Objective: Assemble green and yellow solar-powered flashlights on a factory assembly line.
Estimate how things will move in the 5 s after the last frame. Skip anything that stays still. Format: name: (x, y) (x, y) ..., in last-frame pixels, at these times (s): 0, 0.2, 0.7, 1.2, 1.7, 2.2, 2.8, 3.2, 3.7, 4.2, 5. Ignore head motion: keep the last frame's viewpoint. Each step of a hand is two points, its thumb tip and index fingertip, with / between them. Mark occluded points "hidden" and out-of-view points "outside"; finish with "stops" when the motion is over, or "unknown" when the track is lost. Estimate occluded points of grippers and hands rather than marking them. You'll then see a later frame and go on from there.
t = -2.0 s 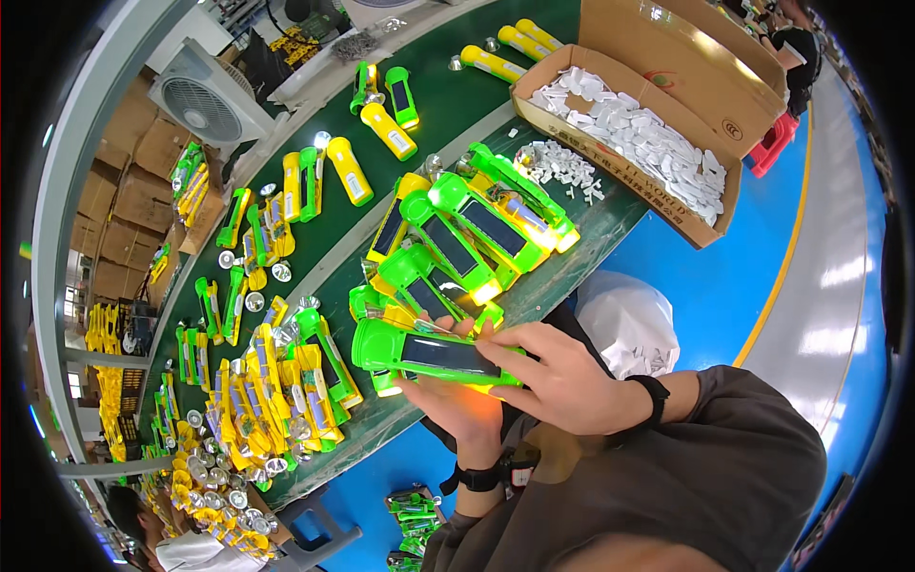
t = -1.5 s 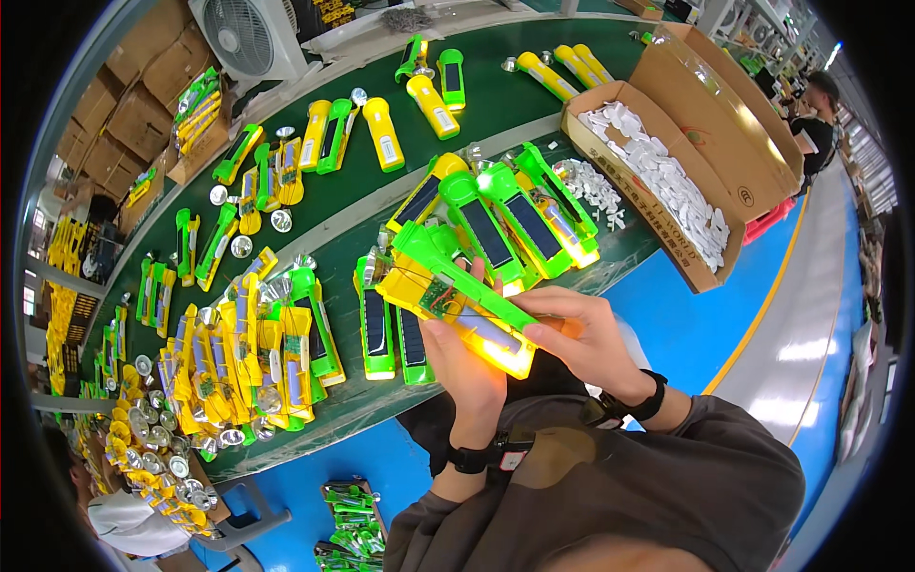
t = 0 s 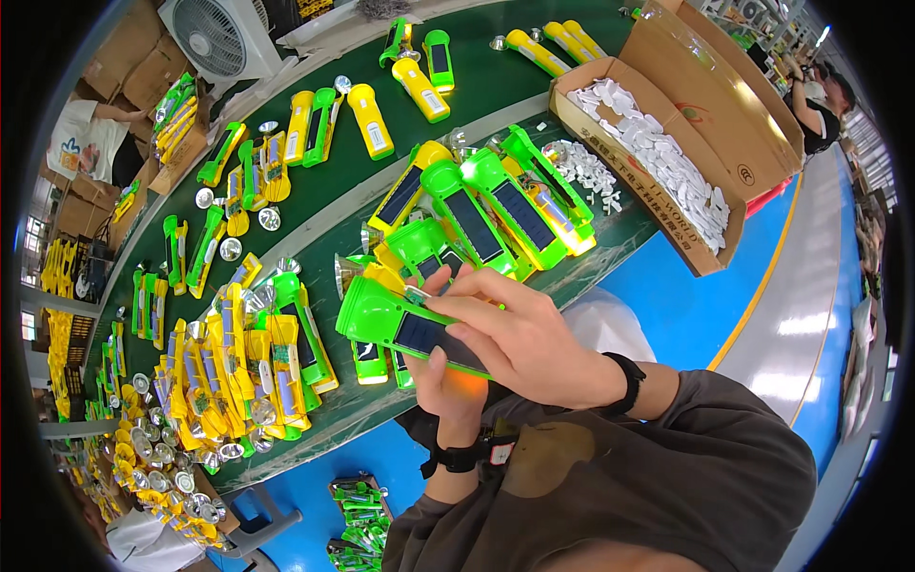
green and yellow solar flashlight: (417, 332) (423, 331) (447, 331) (466, 322) (365, 525) (363, 523) (344, 531) (350, 553) (391, 498) (467, 379) (467, 314)
left hand: (434, 352)/(416, 276) (448, 345)/(416, 281) (400, 371)/(423, 289) (428, 351)/(431, 289) (373, 527)/(347, 505) (361, 529)/(364, 522) (342, 531)/(343, 525) (344, 545)/(339, 536) (400, 478)/(355, 445) (458, 387)/(444, 346) (498, 320)/(444, 279)
right hand: (463, 331)/(446, 310) (461, 340)/(452, 303) (502, 371)/(488, 309) (528, 338)/(510, 306) (410, 494)/(387, 487) (342, 351)/(346, 343) (323, 416)/(327, 412) (340, 494)/(337, 491) (669, 238)/(663, 212) (664, 183)/(666, 175) (552, 216)/(557, 224)

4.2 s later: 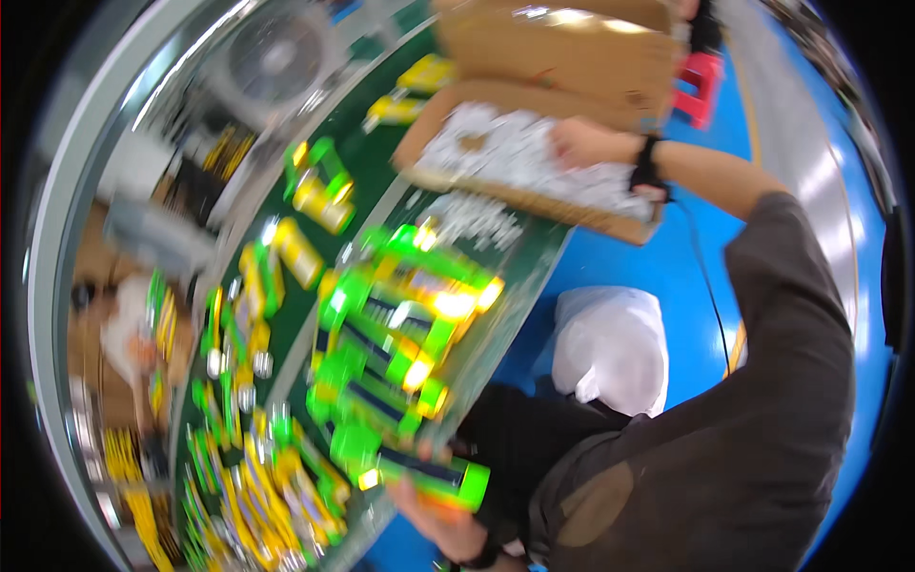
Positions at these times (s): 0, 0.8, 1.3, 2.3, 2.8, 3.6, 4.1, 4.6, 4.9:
green and yellow solar flashlight: (412, 468) (373, 423) (320, 429) (338, 422) (348, 421) (430, 464) (406, 470) (380, 440) (363, 448)
flat white plastic strip: hidden (352, 347) (321, 450) (321, 434) (325, 430) (359, 454) (385, 471) (366, 474) (355, 476)
small white switch button: hidden hidden hidden hidden hidden hidden hidden (385, 421) (364, 459)
left hand: (401, 478)/(385, 446) (395, 420)/(346, 403) (381, 414)/(317, 422) (318, 431)/(325, 393) (324, 423)/(335, 389) (427, 476)/(432, 440) (394, 494)/(406, 453) (417, 450)/(338, 440) (403, 451)/(324, 453)
right hand: (562, 169)/(560, 158) (347, 345)/(366, 342) (335, 453)/(336, 445) (377, 449)/(350, 411) (385, 455)/(363, 418) (394, 432)/(390, 419) (511, 252)/(510, 248) (391, 413)/(390, 415) (364, 454)/(366, 454)

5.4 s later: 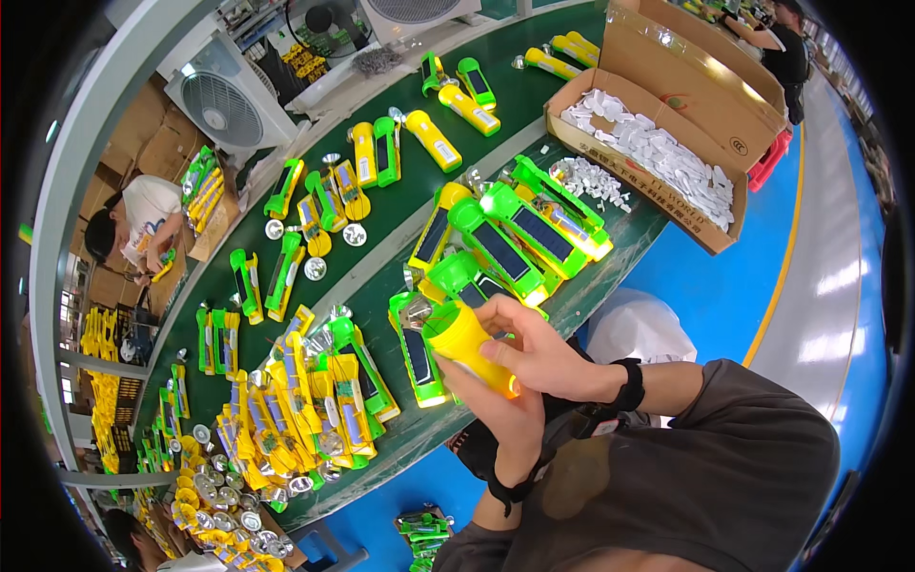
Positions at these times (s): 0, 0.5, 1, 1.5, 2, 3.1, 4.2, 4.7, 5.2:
green and yellow solar flashlight: (475, 347) (468, 350) (180, 327) hidden hidden (211, 360) stops
green and yellow solar flashlight: (476, 84) (476, 84) (476, 84) (476, 84) (467, 73) (475, 320) (461, 310) (482, 338) (479, 327)
left hand: (524, 355)/(439, 342) (525, 358)/(436, 339) (191, 335)/(176, 331) (160, 286)/(147, 287) (180, 312)/(161, 314) (465, 331)/(464, 297) (458, 328)/(449, 296) (468, 351)/(458, 320) (503, 331)/(462, 313)
right hand: (485, 352)/(468, 323) (490, 353)/(469, 316) (561, 66)/(571, 71) (554, 68)/(562, 58) (468, 81)/(479, 84) (519, 329)/(501, 289) (516, 327)/(499, 297) (619, 191)/(605, 179) (599, 193)/(599, 184)

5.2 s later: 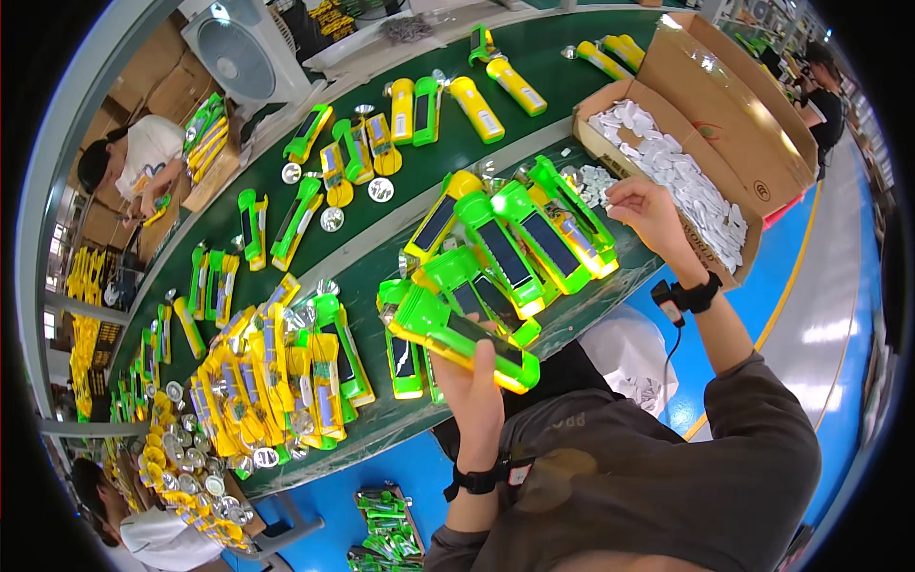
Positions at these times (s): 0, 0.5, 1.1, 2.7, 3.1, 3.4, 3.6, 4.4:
green and yellow solar flashlight: (465, 340) (433, 374) (449, 364) (459, 306) (457, 305) (458, 319) (461, 315) (522, 376)
flat white plastic strip: hidden hidden hidden (462, 336) (464, 340) (440, 340) hidden hidden
left hand: (488, 344)/(448, 318) (441, 378)/(415, 350) (456, 365)/(433, 337) (519, 327)/(455, 296) (521, 330)/(450, 299) (486, 334)/(448, 298) (435, 330)/(440, 288) (535, 390)/(524, 349)
right hand: (608, 211)/(611, 201) (635, 155)/(638, 148) (659, 179)/(663, 167) (471, 337)/(484, 333) (475, 348)/(483, 338) (507, 349)/(497, 301) (506, 354)/(494, 306) (521, 356)/(505, 325)

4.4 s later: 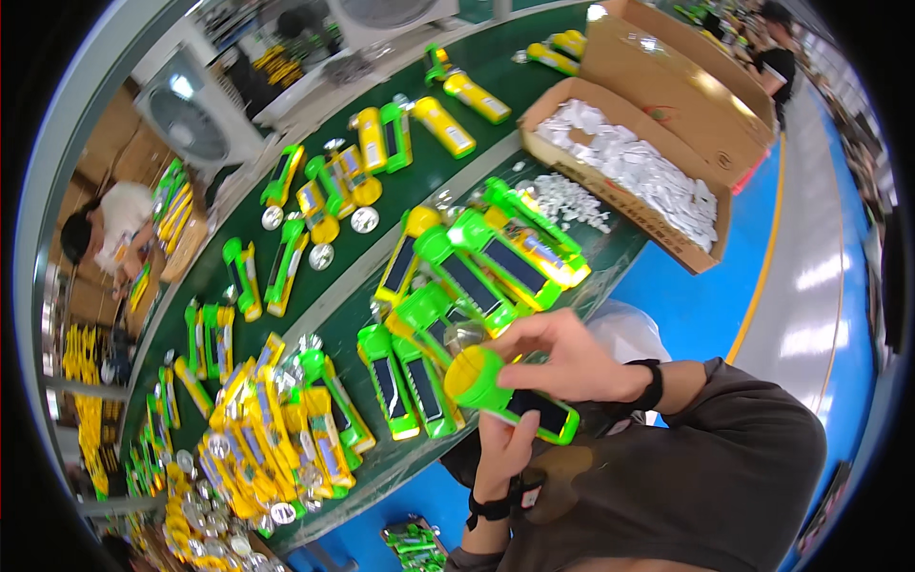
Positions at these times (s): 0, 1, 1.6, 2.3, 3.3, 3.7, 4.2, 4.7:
green and yellow solar flashlight: (512, 398) (475, 388) (461, 382) (463, 377) (281, 423) (140, 395) (159, 385) (194, 404)
green and yellow solar flashlight: (437, 66) (437, 66) (437, 66) (437, 66) (437, 66) (437, 66) (466, 57) (411, 31)
small white switch button: hidden (590, 223) (470, 384) (476, 377) hidden hidden hidden hidden
left hand: (527, 410)/(510, 372) (506, 405)/(451, 362) (507, 396)/(422, 378) (508, 390)/(425, 374) (314, 434)/(244, 413) (147, 403)/(142, 397) (168, 407)/(158, 405) (201, 413)/(188, 412)
right hand: (504, 382)/(484, 354) (593, 247)/(592, 243) (472, 382)/(478, 381) (480, 378)/(455, 345) (441, 205)/(432, 180) (455, 82)/(472, 75) (468, 54)/(473, 51) (442, 34)/(451, 31)

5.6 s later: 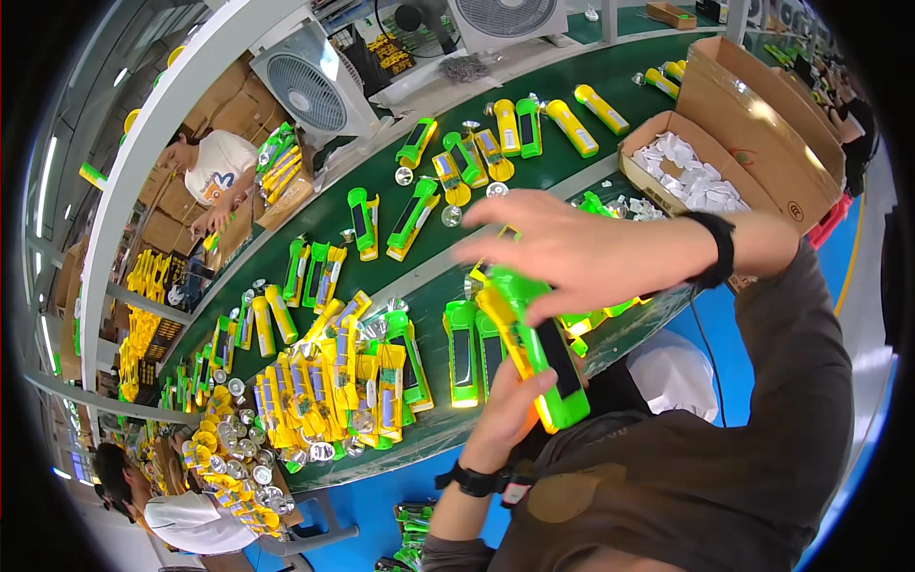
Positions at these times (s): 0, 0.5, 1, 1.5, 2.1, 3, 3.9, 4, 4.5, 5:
green and yellow solar flashlight: (532, 347) (490, 326) (496, 320) (498, 325) (509, 366) (517, 367) (494, 369) (484, 382) (480, 384) (511, 379)
flat white plastic strip: hidden hidden hidden hidden hidden (725, 174) (606, 55) outside hidden hidden
left hand: (549, 374)/(558, 338) (475, 337)/(494, 300) (476, 337)/(490, 295) (480, 343)/(489, 306) (506, 379)/(488, 343) (516, 376)/(500, 344) (508, 371)/(489, 345) (500, 385)/(477, 359) (489, 391)/(466, 362) (513, 391)/(492, 359)
right hand: (543, 312)/(493, 262) (553, 353)/(535, 320) (568, 339)/(551, 312) (564, 351)/(548, 326) (709, 215)/(711, 203) (710, 192)/(709, 180) (668, 56)/(677, 25) outside outside (690, 224)/(681, 208)

